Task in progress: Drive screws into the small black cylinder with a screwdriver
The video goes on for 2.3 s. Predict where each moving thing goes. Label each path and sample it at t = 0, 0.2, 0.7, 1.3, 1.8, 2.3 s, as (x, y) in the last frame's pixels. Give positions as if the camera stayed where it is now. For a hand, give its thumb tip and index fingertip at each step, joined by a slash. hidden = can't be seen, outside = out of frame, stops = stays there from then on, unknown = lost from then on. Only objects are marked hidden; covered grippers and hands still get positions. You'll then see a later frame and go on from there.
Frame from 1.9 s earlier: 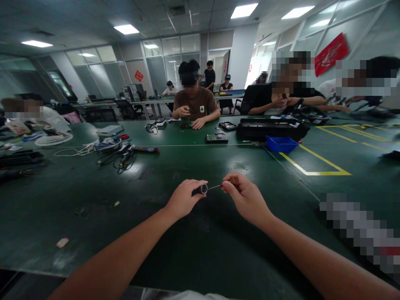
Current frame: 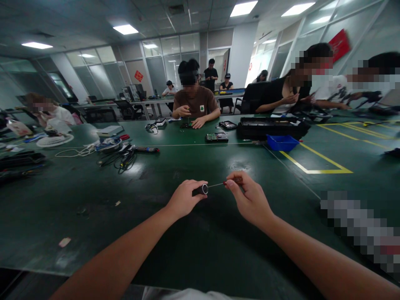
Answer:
small black cylinder with silver rim: (201, 190) (202, 190) (202, 190) (192, 179) (206, 190) (194, 182)
left hand: (205, 195)/(208, 183) (206, 196)/(208, 184) (207, 195)/(208, 183) (197, 181)/(198, 175) (210, 194)/(212, 188) (205, 185)/(204, 187)

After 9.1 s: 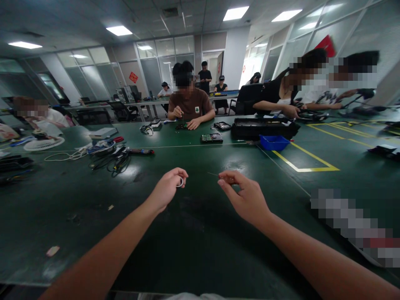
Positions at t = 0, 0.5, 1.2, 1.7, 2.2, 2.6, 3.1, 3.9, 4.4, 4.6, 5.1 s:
small black cylinder with silver rim: (180, 182) (199, 195) (198, 191) (198, 192) (198, 193) (198, 193) (197, 193) (197, 193) (198, 194) (197, 192) (197, 191)
small screwdriver: (220, 175) (222, 185) (219, 184) stops
left hand: (181, 183)/(187, 179) (202, 200)/(206, 192) (204, 197)/(206, 185) stops
right hand: (221, 181)/(219, 177) (225, 181)/(222, 181) (221, 181)/(219, 179) (218, 183)/(228, 193) (220, 184)/(216, 187) (220, 185)/(214, 182) (219, 185)/(213, 175) (218, 185)/(213, 176) (219, 184)/(214, 176) (219, 185)/(216, 179) (219, 184)/(216, 181)

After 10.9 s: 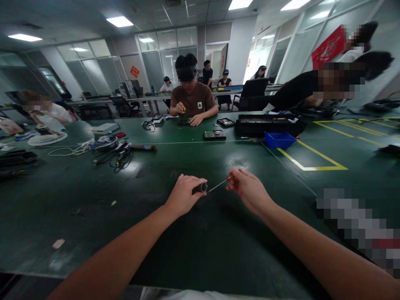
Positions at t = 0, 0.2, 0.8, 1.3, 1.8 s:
small black cylinder with silver rim: (201, 188) (200, 188) (201, 191) (193, 177) (206, 184)
small screwdriver: (226, 179) (226, 177) (223, 183) (228, 175) (232, 171)
left hand: (204, 194)/(208, 183) (204, 194)/(206, 182) (206, 197)/(208, 184) (198, 179)/(199, 171) (212, 188)/(213, 189)
right hand: (231, 168)/(228, 175) (231, 169)/(227, 173) (225, 177)/(223, 179) (232, 172)/(229, 173) (236, 168)/(233, 168)

